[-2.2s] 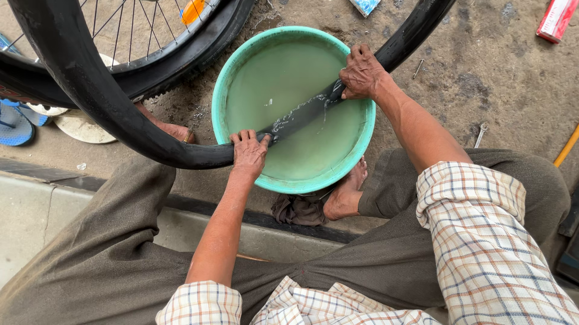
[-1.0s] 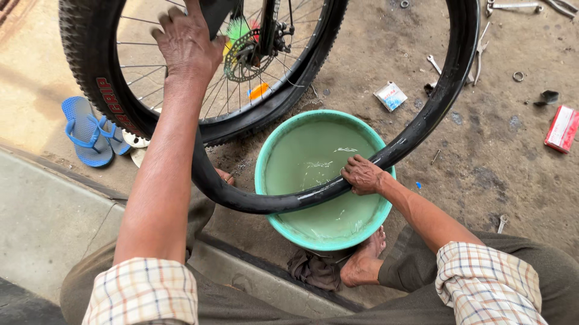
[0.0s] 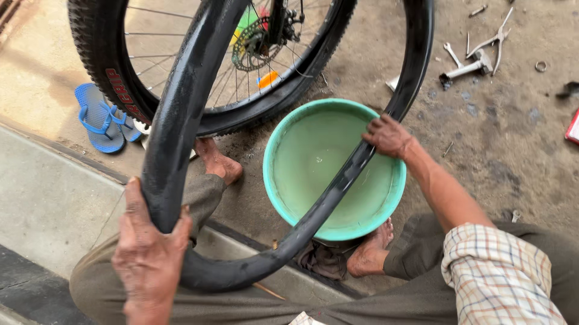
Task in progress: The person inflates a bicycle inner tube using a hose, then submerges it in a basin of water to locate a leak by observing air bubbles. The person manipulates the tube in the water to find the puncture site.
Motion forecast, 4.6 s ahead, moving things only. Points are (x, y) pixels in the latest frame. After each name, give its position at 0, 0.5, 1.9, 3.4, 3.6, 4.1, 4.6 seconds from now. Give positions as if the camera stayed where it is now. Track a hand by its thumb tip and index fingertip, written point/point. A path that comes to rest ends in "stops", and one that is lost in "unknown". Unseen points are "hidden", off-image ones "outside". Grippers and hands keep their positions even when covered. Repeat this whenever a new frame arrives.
black bicycle inner tube: (226, 274) (232, 234) (211, 245) (299, 185) (299, 183) (304, 180) (306, 178)
left hand: (185, 206)/(126, 173) (192, 183)/(144, 167) (320, 218)/(324, 194) (272, 204)/(281, 179) (272, 194)/(283, 177) (283, 188)/(288, 176) (286, 184)/(287, 178)
right hand: (378, 147)/(367, 134) (389, 147)/(383, 127) (377, 149)/(384, 139) (375, 157)/(380, 142) (377, 154)/(380, 141) (383, 148)/(387, 143) (380, 149)/(384, 144)

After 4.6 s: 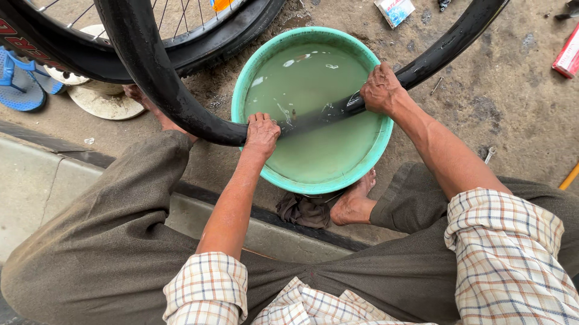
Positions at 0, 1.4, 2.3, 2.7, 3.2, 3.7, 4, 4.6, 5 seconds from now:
black bicycle inner tube: (289, 128) (293, 128) (286, 134) (283, 137) (285, 139) (284, 142) (289, 147) (294, 155) (299, 157)
left hand: (267, 135)/(269, 127) (275, 139)/(281, 118) (259, 126)/(268, 107) (185, 57)/(184, 32) unknown
right hand: (372, 94)/(376, 89) (300, 116)/(310, 115) (298, 120)/(301, 118) (301, 125)/(299, 123) (299, 128)/(294, 126) (300, 130)/(296, 128) (302, 131)/(296, 128) (304, 132)/(299, 130) (311, 128)/(305, 126)

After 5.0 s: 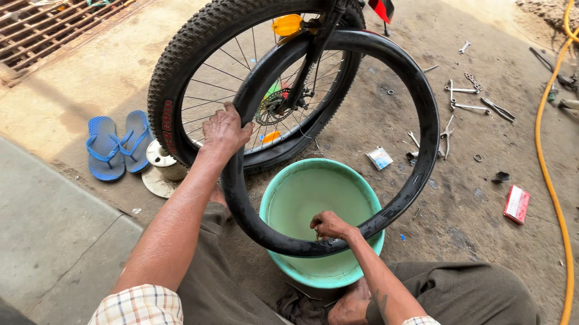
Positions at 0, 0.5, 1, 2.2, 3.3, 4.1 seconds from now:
small metal valve pin: (318, 234) (321, 236) (318, 237) (319, 223) (332, 161) (328, 161)
left hand: (251, 127)/(222, 102) (251, 128)/(225, 105) (250, 127)/(225, 106) (249, 128)/(234, 103) (324, 163)/(326, 160) (326, 163)/(329, 160)
right hand: (319, 229)/(313, 227) (320, 228)/(321, 232) (318, 227)/(318, 231) (321, 216)/(320, 220) (340, 157)/(336, 155) (335, 162)/(334, 158)

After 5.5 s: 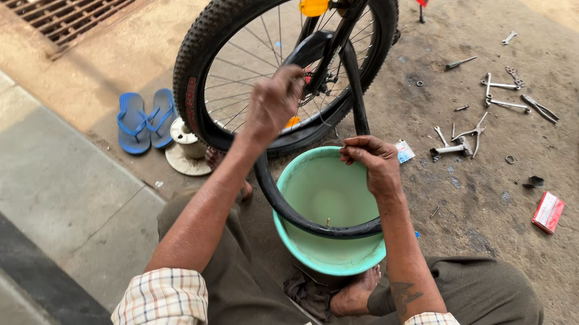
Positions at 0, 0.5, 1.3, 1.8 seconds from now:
black bicycle inner tube: (327, 232) (327, 232) (311, 222) (347, 206)
left hand: (294, 72)/(302, 70) (91, 220)/(98, 224) (106, 224)/(103, 227) (199, 93)/(196, 84)
right hand: (350, 148)/(348, 138) (324, 178)/(325, 170) (332, 229)/(329, 215) (371, 209)/(375, 205)

